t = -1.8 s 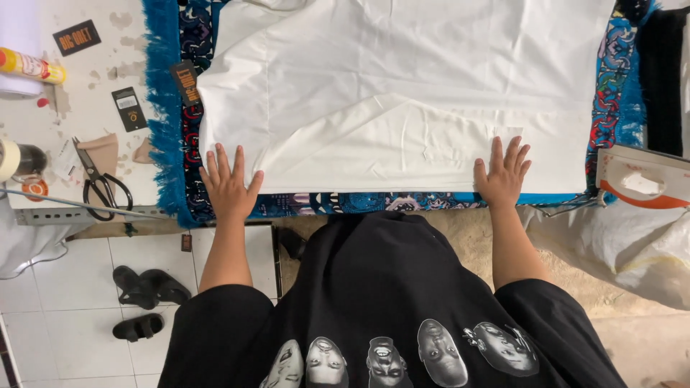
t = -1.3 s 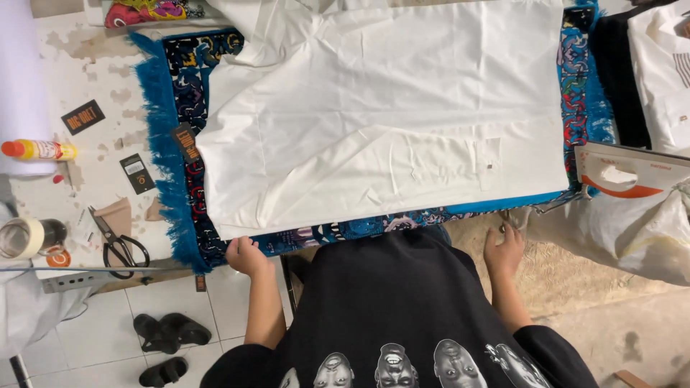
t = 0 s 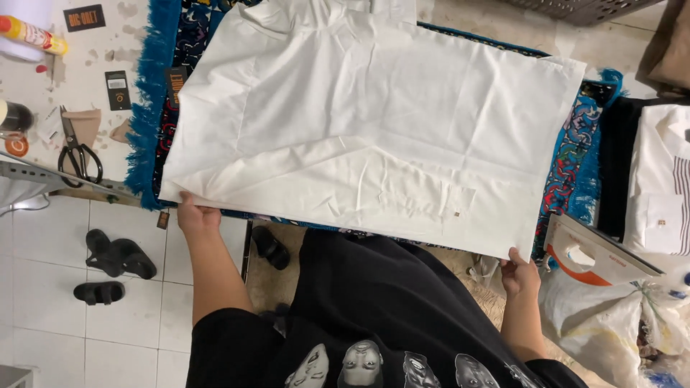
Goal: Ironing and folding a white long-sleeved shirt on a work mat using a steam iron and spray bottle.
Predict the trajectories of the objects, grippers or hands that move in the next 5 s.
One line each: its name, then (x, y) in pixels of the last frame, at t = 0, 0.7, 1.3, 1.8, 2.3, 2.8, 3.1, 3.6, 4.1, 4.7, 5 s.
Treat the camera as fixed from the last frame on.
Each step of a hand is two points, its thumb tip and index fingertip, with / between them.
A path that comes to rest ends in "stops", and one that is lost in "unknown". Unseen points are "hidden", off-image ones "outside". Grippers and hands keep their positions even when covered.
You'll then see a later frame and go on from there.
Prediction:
white long-sleeved shirt: (372, 129) (373, 134) (373, 134) (376, 129) (369, 103) (368, 109) (372, 86) (387, 103) (392, 109) (414, 97) (413, 91)
left hand: (180, 190)/(187, 186) (203, 76)/(191, 62) outside outside outside outside outside (369, 35)/(372, 5) (438, 38)/(445, 27) (561, 76)/(560, 68) (572, 69)/(574, 66)
right hand: (513, 247)/(521, 249) (484, 172)/(500, 159) (443, 21)/outside (396, 10)/outside outside (435, 19)/outside (430, 55)/(439, 30) (548, 80)/(562, 56) (568, 140)/(575, 134) (555, 148)/(556, 150) (539, 149)/(558, 152)

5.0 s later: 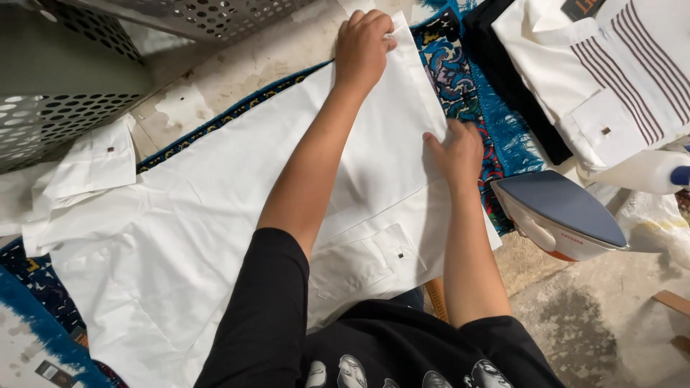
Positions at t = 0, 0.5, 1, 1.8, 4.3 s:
white long-sleeved shirt: (259, 199) (257, 195) (262, 194) (277, 203) (277, 203)
left hand: (389, 39)/(386, 40) (373, 32)/(384, 29) (390, 24)/(391, 17) (246, 132)/(232, 113) (148, 334)/(139, 336)
right hand: (428, 135)/(450, 119) (443, 167)/(456, 150) (421, 162)/(442, 137) (415, 30)/(420, 2) unknown

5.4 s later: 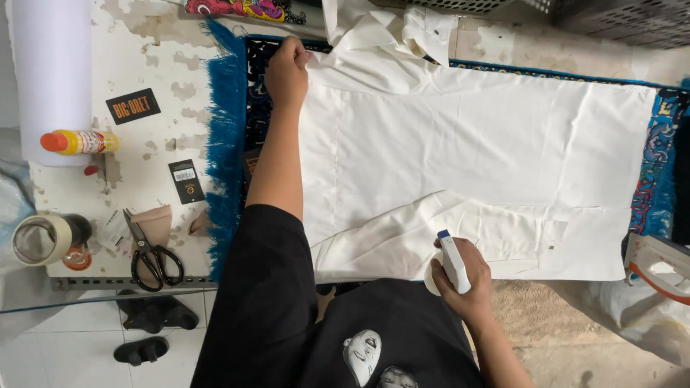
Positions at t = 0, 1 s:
white spray bottle with blue nozzle: (447, 266) (429, 247)
left hand: (303, 54)/(305, 60) (315, 178)/(301, 153)
right hand: (437, 263)/(436, 251) (422, 243)/(420, 234)

